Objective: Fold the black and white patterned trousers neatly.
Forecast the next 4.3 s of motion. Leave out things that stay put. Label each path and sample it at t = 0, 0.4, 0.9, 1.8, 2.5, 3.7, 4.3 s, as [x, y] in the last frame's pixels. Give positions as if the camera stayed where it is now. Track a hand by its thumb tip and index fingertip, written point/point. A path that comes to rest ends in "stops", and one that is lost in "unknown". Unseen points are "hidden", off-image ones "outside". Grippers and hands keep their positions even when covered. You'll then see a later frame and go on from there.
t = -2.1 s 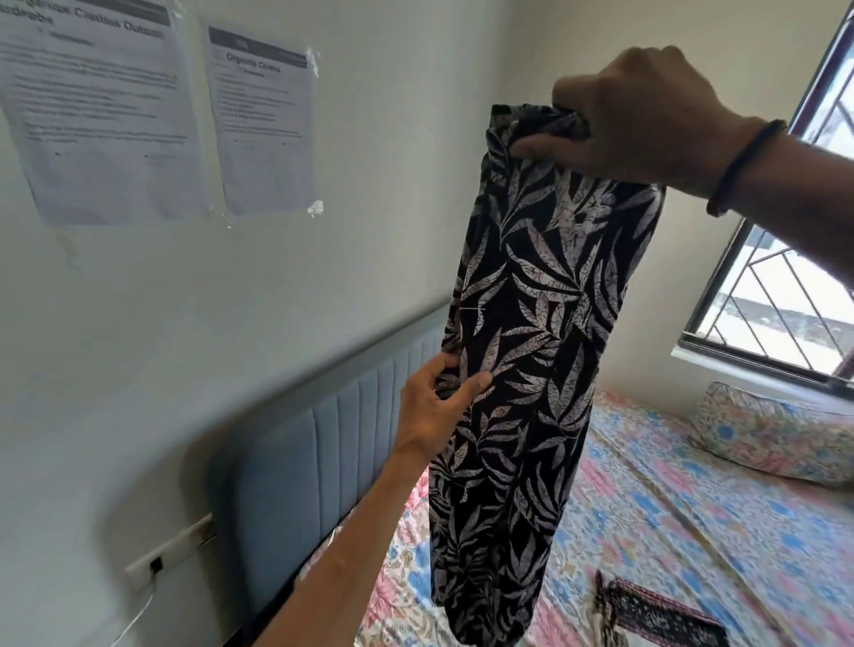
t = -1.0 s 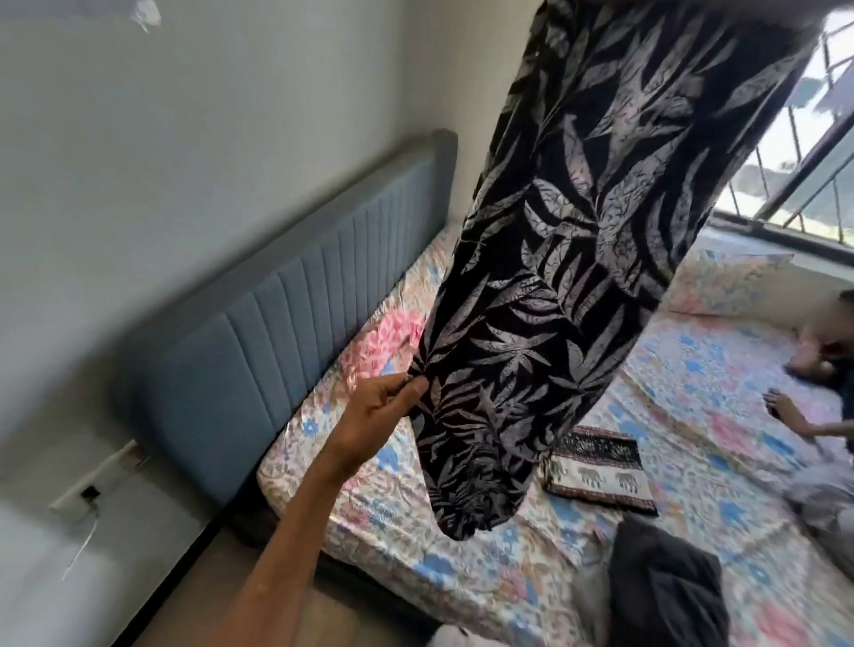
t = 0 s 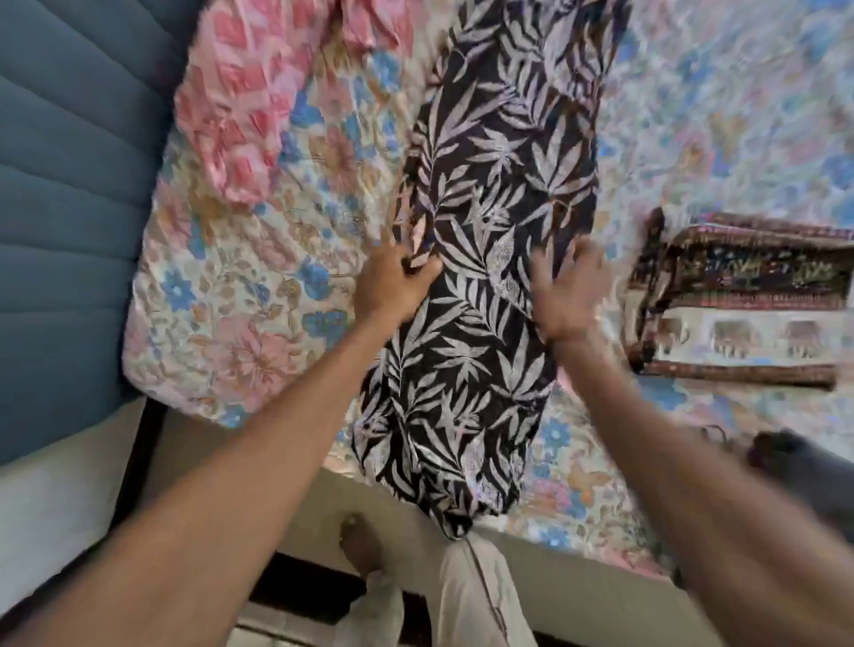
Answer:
black and white leaf-print trousers: hidden [488, 259] [443, 392] [443, 382] [421, 479] [473, 284] [449, 348]

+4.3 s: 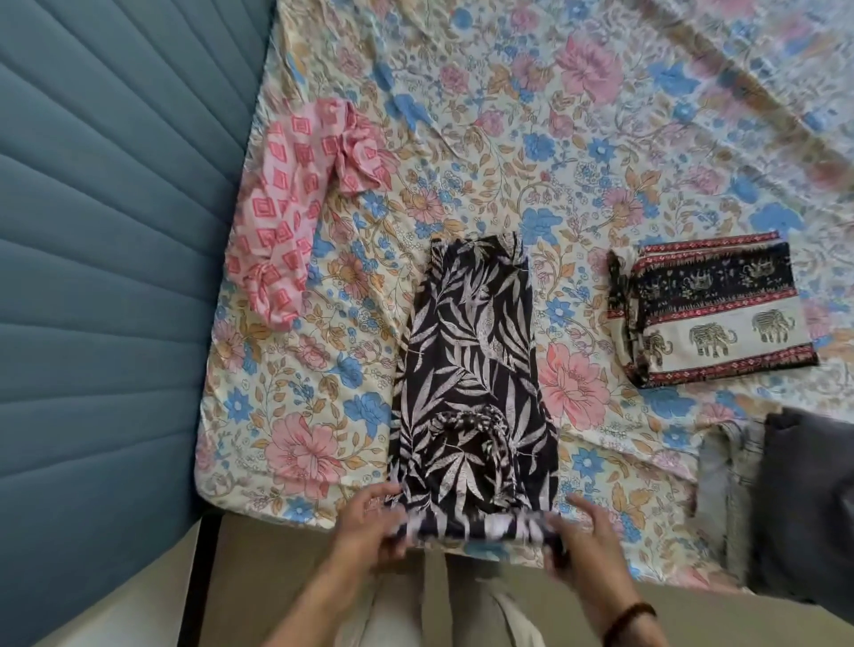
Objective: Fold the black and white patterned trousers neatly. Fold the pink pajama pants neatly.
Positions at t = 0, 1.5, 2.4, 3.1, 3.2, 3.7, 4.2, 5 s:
black and white leaf-print trousers: [472, 398] [481, 273] [683, 341] [691, 312] [697, 315] [669, 305] stops
pink diamond-print pajama pants: [287, 197] [287, 197] [287, 197] [287, 197] [287, 197] [287, 197] [297, 185] [412, 341]
left hand: [412, 505]/[398, 501] [446, 285]/[398, 281] [613, 295]/[646, 311] [673, 307]/[617, 285] [653, 305]/[609, 285] [316, 302]/[268, 281] [257, 287]/[251, 291] [375, 415]/[380, 378]
right hand: [543, 525]/[556, 510] [461, 283]/[483, 259] [749, 304]/[718, 303] [812, 295]/[825, 289] [742, 296]/[771, 263] [502, 283]/[513, 267] [233, 285]/[269, 268] [435, 444]/[439, 390]

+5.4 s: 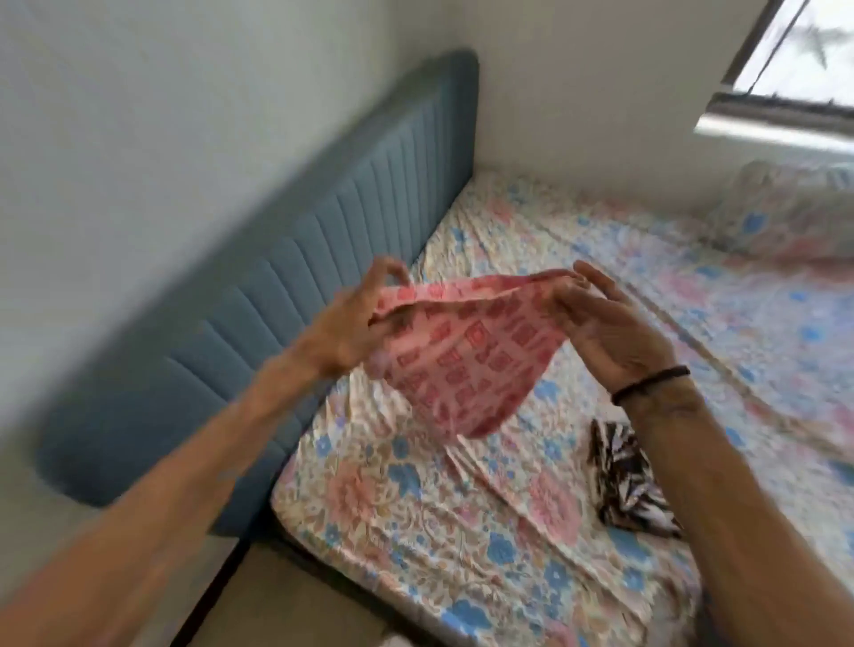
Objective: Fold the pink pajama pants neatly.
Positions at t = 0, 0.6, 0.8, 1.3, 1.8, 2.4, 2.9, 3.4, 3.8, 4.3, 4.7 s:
pink diamond-print pajama pants: [467, 350] [295, 265] [207, 214] [230, 159] [233, 153] outside [348, 67] [317, 155] [330, 193] [375, 396] [439, 431]
right hand: [564, 288]/[572, 271] outside [148, 65]/[187, 43] outside unknown

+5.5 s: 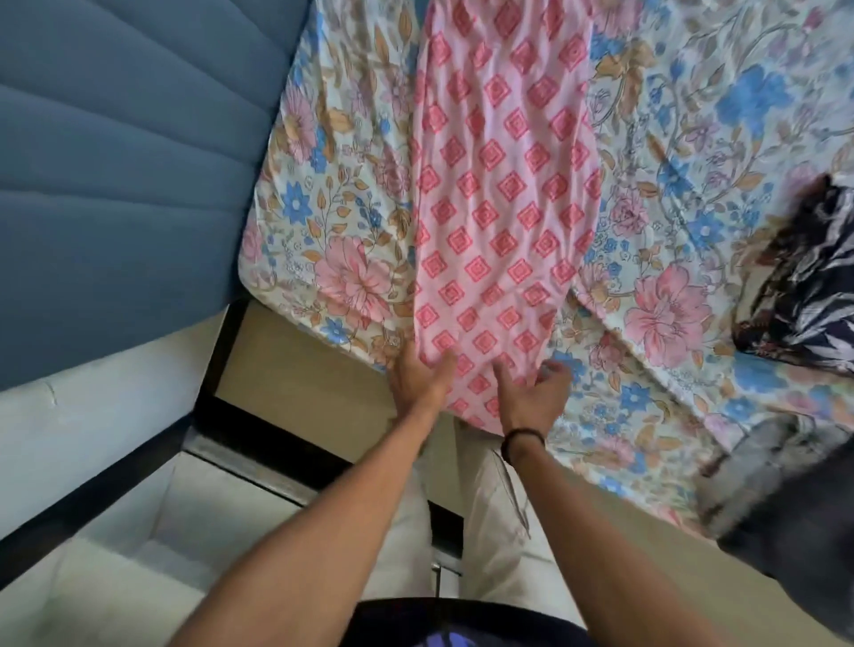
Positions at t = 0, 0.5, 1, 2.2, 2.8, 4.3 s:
pink diamond-print pajama pants: [500, 200] [492, 230] [499, 175] [478, 275] [487, 236] [806, 409]
left hand: [458, 347]/[434, 350] [446, 396]/[442, 395] [438, 215]/[446, 241] [433, 359]/[437, 352] [441, 163]/[432, 145] [746, 364]/[730, 333]
right hand: [494, 359]/[538, 363] [498, 409]/[501, 408] [541, 273]/[562, 270] [503, 362]/[504, 361] [527, 151]/[522, 152] outside

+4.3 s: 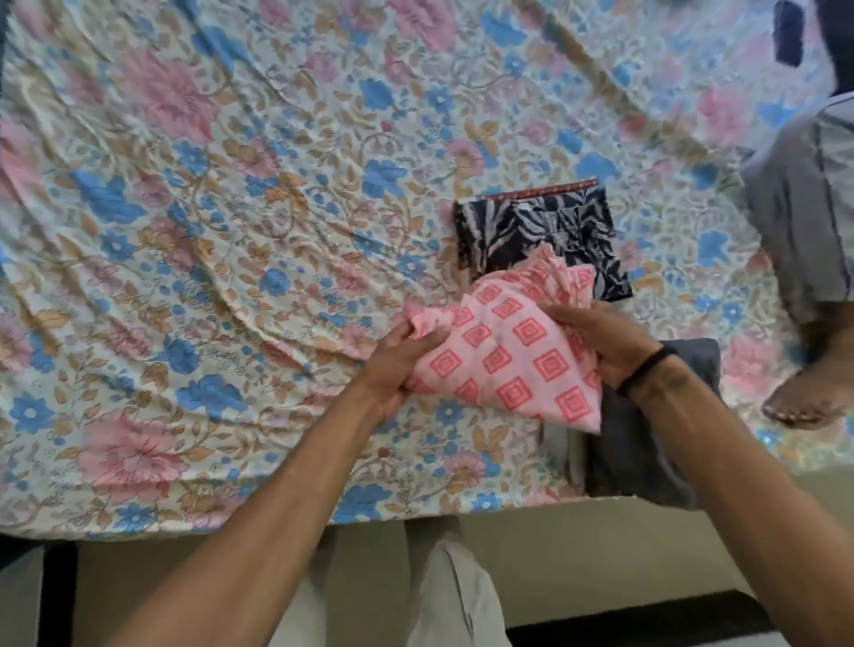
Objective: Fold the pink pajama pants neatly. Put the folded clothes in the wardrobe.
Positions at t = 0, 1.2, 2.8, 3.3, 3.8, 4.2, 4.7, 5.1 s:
black and white leaf-print trousers: [540, 229] [458, 220] hidden hidden hidden hidden hidden hidden
pink diamond-print pajama pants: [510, 347] [568, 231] hidden hidden hidden hidden hidden hidden
folded elephant-print garment: [536, 191] [546, 308] outside outside outside outside outside outside
left hand: [450, 338]/[444, 323] [533, 251]/[516, 257] unknown
right hand: [542, 311]/[534, 313] [583, 236]/[589, 246] unknown

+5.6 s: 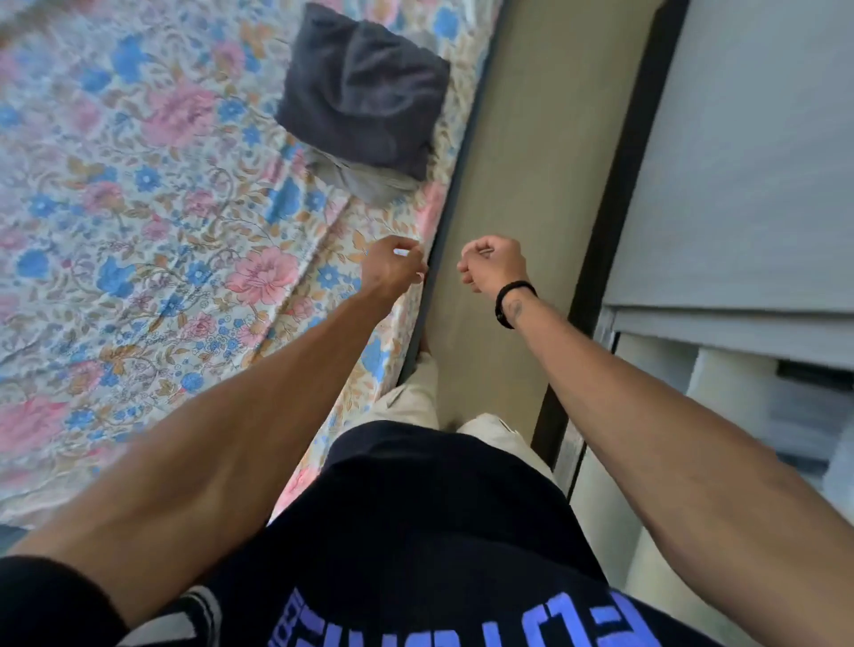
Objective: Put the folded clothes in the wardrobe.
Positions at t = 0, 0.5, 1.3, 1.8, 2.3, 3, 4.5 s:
stack of folded grey clothes: [363, 100] [363, 100] [361, 102] [372, 123] [425, 190] [646, 416] hidden
left hand: [418, 253]/[418, 254] [356, 98]/[338, 169] [338, 96]/[360, 158] [369, 125]/[351, 147] [396, 183]/[380, 188] [660, 419]/[626, 367] unknown
right hand: [472, 254]/[465, 257] [407, 76]/[425, 66] [361, 44]/[374, 32] [382, 70]/[384, 83] [456, 155]/[462, 157] [732, 485]/[728, 459] unknown

